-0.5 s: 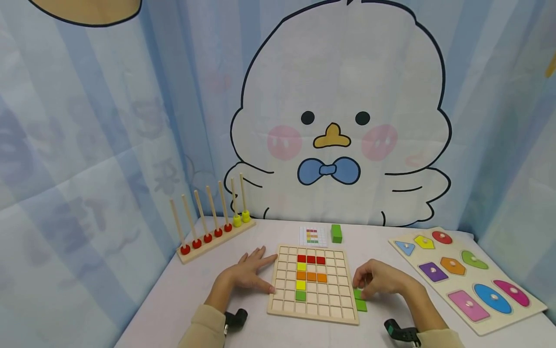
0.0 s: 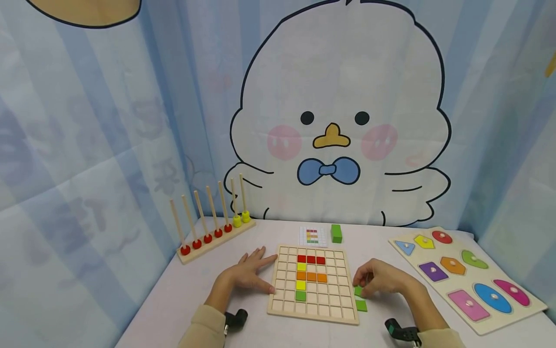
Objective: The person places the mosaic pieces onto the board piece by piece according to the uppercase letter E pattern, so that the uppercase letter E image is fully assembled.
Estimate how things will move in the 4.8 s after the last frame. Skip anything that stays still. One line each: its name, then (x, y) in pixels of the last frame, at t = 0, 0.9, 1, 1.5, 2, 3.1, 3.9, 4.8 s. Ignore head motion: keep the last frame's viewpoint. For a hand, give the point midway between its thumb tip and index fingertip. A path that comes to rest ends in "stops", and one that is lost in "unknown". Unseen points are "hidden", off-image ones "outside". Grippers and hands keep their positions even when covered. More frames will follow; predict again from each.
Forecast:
green square mosaic tile: (358, 291) (360, 289) (360, 285) (350, 270) (339, 267) (317, 285) (312, 296) (312, 297)
right hand: (359, 290) (358, 282) (357, 278) (350, 267) (340, 266) (319, 285) (315, 296) (317, 289)

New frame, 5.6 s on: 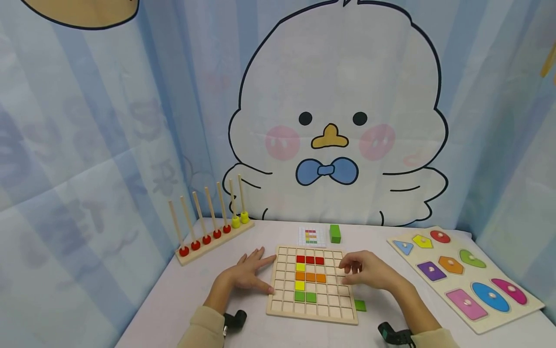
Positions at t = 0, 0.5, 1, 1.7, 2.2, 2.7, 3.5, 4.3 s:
green square mosaic tile: (361, 305) (361, 305) (359, 305) (360, 299) (359, 293) (358, 284) (350, 270) (337, 270)
right hand: (341, 273) (355, 292) (360, 299) (360, 298) (359, 293) (356, 280) (350, 269) (338, 270)

